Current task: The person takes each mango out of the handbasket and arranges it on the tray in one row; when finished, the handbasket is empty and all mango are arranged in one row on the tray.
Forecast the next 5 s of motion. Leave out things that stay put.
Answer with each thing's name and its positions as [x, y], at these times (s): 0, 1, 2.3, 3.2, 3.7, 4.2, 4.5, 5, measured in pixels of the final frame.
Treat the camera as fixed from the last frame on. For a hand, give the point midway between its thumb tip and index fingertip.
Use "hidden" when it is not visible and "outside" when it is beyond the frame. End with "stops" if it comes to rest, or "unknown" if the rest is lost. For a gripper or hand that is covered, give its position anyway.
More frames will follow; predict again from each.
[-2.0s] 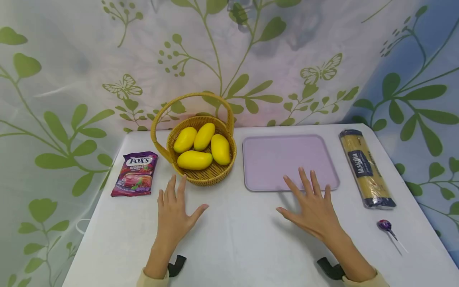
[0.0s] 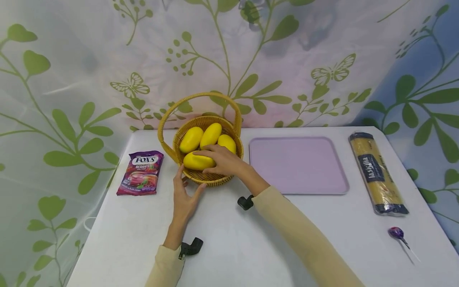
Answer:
yellow mango: [199, 161] [199, 161] [226, 147] [262, 151] [263, 154] stops
right hand: [202, 164] [203, 166] [231, 153] [266, 155] stops

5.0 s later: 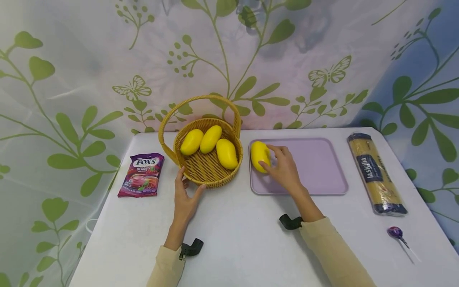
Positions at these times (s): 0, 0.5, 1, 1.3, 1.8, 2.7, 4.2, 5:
yellow mango: [227, 154] [227, 154] [223, 153] [223, 155] [217, 157] [216, 154] [244, 144] [278, 148]
right hand: [266, 155] [231, 151] [216, 152] [217, 154] [215, 160] [214, 159] [245, 152] [280, 155]

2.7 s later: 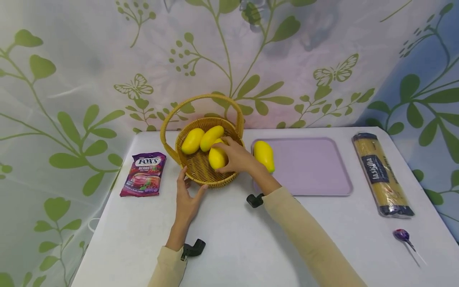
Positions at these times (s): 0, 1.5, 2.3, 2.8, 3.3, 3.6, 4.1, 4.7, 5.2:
yellow mango: [218, 155] [247, 144] [281, 148] [286, 154] stops
right hand: [217, 159] [248, 152] [284, 155] [289, 162] [288, 163] [287, 163] [286, 164] [286, 163] [280, 158]

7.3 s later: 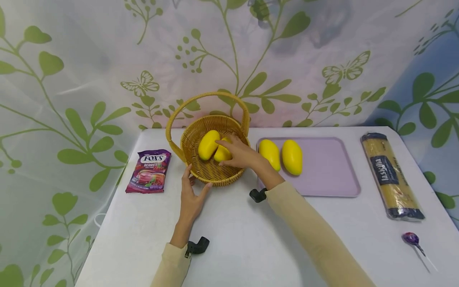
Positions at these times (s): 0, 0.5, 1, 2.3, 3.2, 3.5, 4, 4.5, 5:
yellow mango: [223, 150] [224, 154] [223, 154] [223, 148] [232, 144] [247, 144] [278, 146] [304, 149] [316, 154]
right hand: [221, 153] [221, 159] [221, 158] [220, 152] [231, 152] [247, 153] [279, 156] [305, 158] [316, 161]

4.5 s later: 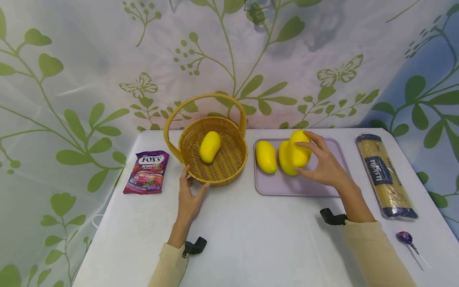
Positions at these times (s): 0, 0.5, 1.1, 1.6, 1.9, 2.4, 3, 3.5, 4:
yellow mango: [300, 149] [312, 154] [309, 156] stops
right hand: [300, 159] [312, 162] [308, 164] [308, 166] [308, 165] [308, 165] [294, 158] [253, 164] [227, 162]

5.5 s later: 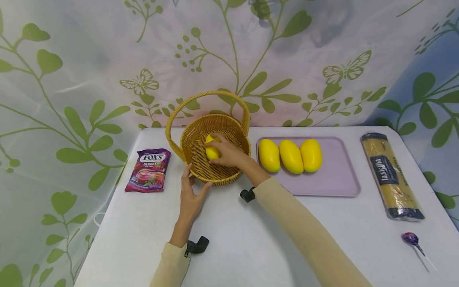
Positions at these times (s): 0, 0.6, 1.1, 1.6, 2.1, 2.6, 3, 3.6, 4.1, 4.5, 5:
yellow mango: [212, 147] [211, 148] [217, 144] [228, 145] [244, 150] [275, 146] [300, 146] [331, 148] [336, 153] [334, 156] [333, 156]
right hand: [210, 155] [209, 155] [214, 151] [225, 153] [242, 159] [274, 155] [299, 155] [330, 154] [336, 158] [332, 160] [331, 161]

